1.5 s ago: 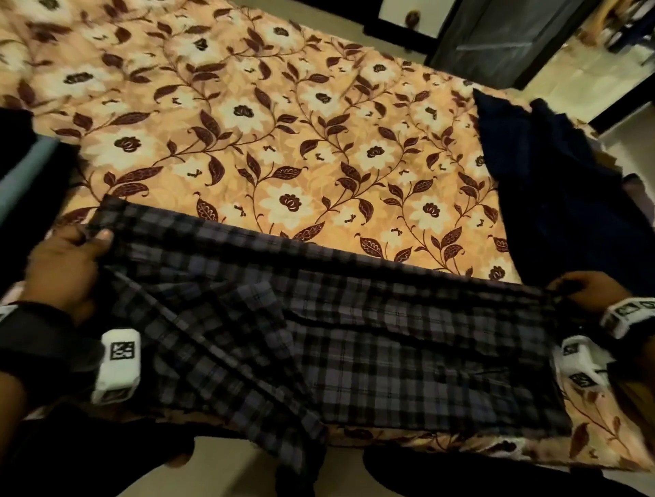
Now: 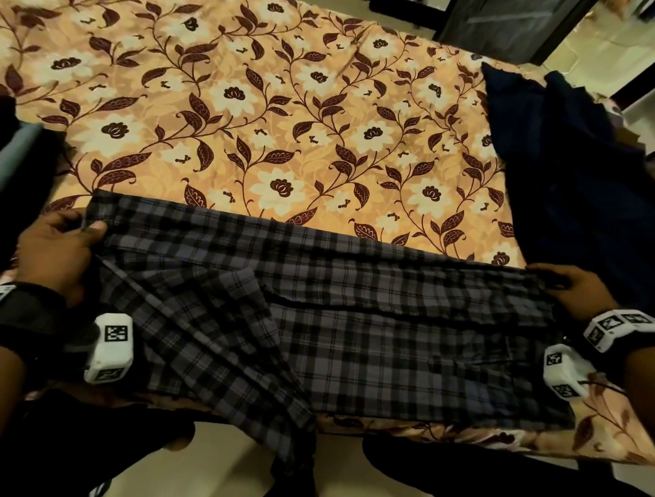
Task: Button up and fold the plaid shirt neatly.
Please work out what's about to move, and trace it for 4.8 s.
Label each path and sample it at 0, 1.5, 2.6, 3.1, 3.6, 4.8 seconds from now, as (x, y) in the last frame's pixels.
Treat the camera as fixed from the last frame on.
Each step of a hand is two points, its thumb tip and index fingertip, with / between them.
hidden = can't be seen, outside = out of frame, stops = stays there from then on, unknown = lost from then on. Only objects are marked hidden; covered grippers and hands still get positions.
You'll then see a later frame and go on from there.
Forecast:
gray and black plaid shirt: (322, 333) (312, 323) (315, 322) (329, 337) (316, 333) (301, 353)
left hand: (102, 217)/(103, 213) (127, 224)/(110, 196) (181, 232)/(154, 199) (132, 229)/(130, 221) (187, 355)/(200, 337) (212, 263)/(189, 275)
right hand: (541, 291)/(528, 273) (534, 306)/(556, 298) (435, 285)/(463, 266) (396, 359)/(429, 331) (278, 412)/(288, 382) outside/(530, 484)

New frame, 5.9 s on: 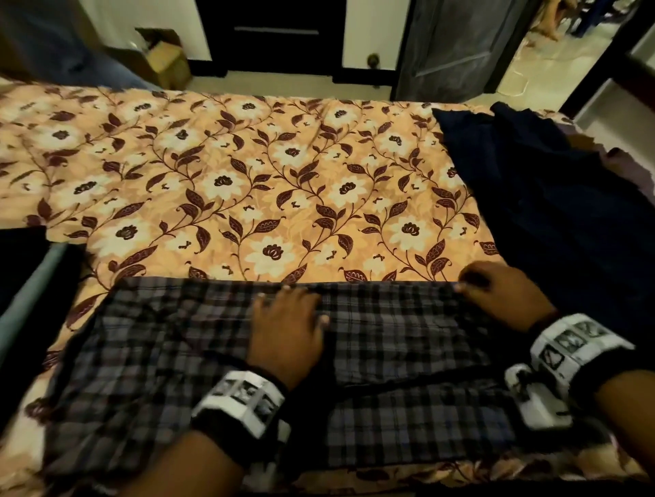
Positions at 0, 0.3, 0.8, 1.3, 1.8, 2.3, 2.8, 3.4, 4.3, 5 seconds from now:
gray and black plaid shirt: (327, 374) (345, 370) (302, 370) (298, 369) (313, 373) (292, 370) (306, 366) (309, 374) (283, 377) (277, 359)
left hand: (328, 311)/(318, 287) (334, 340)/(296, 311) (284, 309)/(246, 285) (351, 308)/(337, 273) (299, 326)/(264, 297) (391, 336)/(365, 304) (398, 340)/(368, 305) (472, 377)/(454, 348) (454, 347)/(459, 330) (486, 274)/(456, 307)
right hand: (446, 292)/(451, 287) (371, 362)/(378, 314) (298, 322)/(309, 290) (377, 327)/(380, 295) (477, 304)/(475, 302) (512, 322)/(527, 303) (536, 306)/(551, 308) (521, 347)/(539, 363) (512, 320)/(517, 306) (484, 352)/(461, 335)

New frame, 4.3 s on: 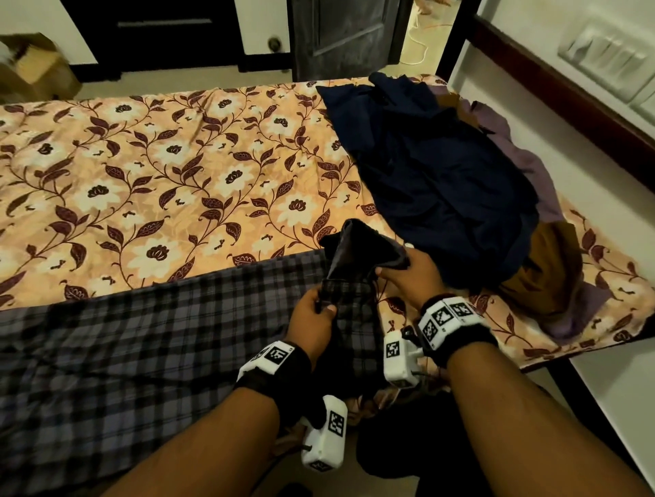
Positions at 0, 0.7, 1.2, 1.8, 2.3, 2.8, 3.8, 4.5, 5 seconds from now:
gray and black plaid shirt: (164, 369) (145, 353) (150, 355) (151, 354) (148, 371) (153, 364) (192, 357) (146, 365) (147, 368)
left hand: (332, 304)/(336, 289) (328, 233)/(333, 269) (329, 258)/(333, 272) (305, 281)/(293, 270) (308, 292)/(291, 241) (325, 284)/(311, 252) (327, 278)/(328, 253) (258, 289)/(292, 294) (285, 297)/(265, 277)
right hand: (377, 269)/(383, 257) (354, 302)/(333, 292) (363, 313)/(350, 284) (366, 290)/(365, 282) (332, 305)/(329, 280) (336, 278)/(333, 252) (443, 266)/(433, 279) (271, 344)/(263, 313) (350, 308)/(339, 281)

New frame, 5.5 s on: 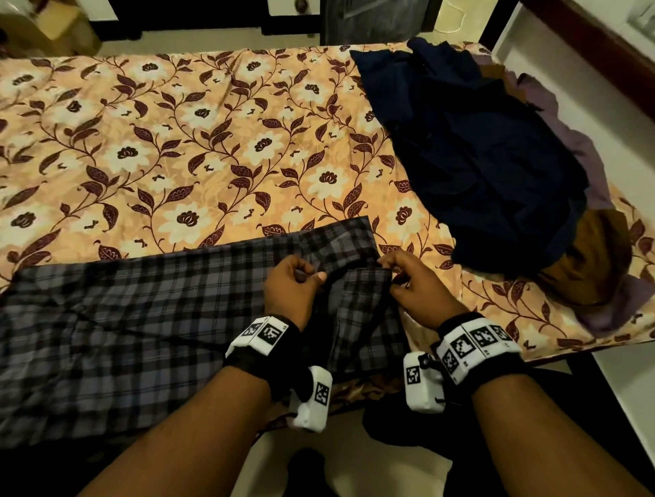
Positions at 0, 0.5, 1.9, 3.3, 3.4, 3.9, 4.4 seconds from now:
gray and black plaid shirt: (184, 328) (187, 332) (193, 333) (133, 332) (162, 321) (221, 321) (231, 322)
left hand: (320, 272)/(311, 272) (315, 273)/(293, 247) (350, 284)/(330, 256) (13, 320)/(21, 328) (46, 318)/(46, 323) (117, 318)/(116, 321) (182, 283)/(165, 258)
right hand: (388, 285)/(379, 274) (383, 285)/(380, 284) (358, 291)/(370, 260) (178, 317)/(184, 309) (214, 292)/(218, 281) (255, 321)/(273, 273) (211, 285)/(231, 246)

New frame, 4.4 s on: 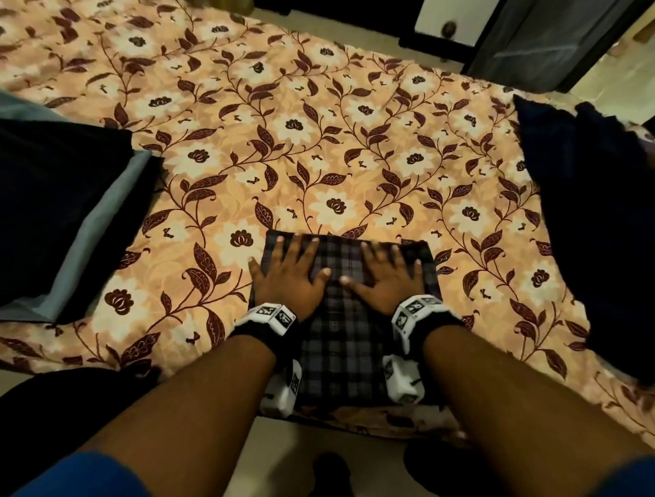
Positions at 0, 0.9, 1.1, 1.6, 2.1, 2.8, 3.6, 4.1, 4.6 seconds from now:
gray and black plaid shirt: (346, 318) (349, 324) (351, 319) (340, 321) (381, 337) (370, 320) (371, 327) (377, 318) (207, 120)
left hand: (327, 268)/(314, 237) (275, 361)/(230, 343) (285, 380)/(265, 369) (266, 368)/(285, 334) (372, 323)/(345, 258) (340, 292)/(313, 261) (294, 318)/(264, 291) (326, 267)/(328, 273) (144, 119)/(123, 97)
right hand: (351, 280)/(369, 248) (411, 393)/(440, 336) (327, 417)/(350, 345) (413, 361)/(388, 336) (447, 284)/(468, 251) (413, 290)/(442, 281) (451, 346)/(476, 330) (419, 295)/(420, 280) (231, 70)/(227, 58)

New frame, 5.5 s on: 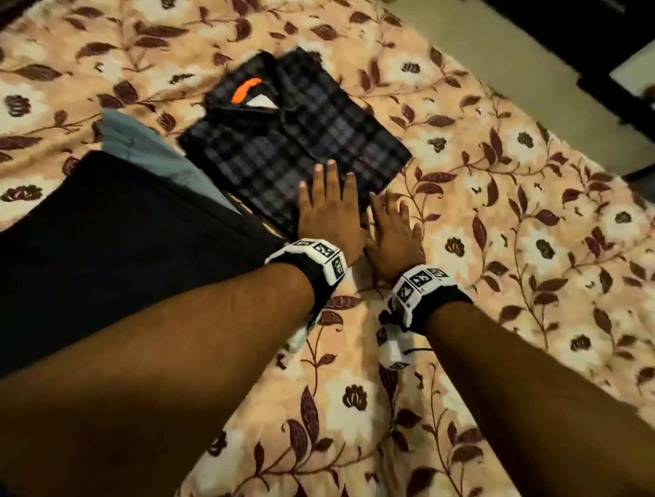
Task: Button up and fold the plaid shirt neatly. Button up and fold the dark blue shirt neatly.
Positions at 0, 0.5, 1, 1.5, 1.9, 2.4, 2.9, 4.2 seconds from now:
gray and black plaid shirt: (295, 143) (300, 163) (306, 181) (311, 201) stops
left hand: (362, 217)/(343, 168) outside outside unknown
right hand: (356, 223)/(368, 189) outside outside outside outside outside outside outside

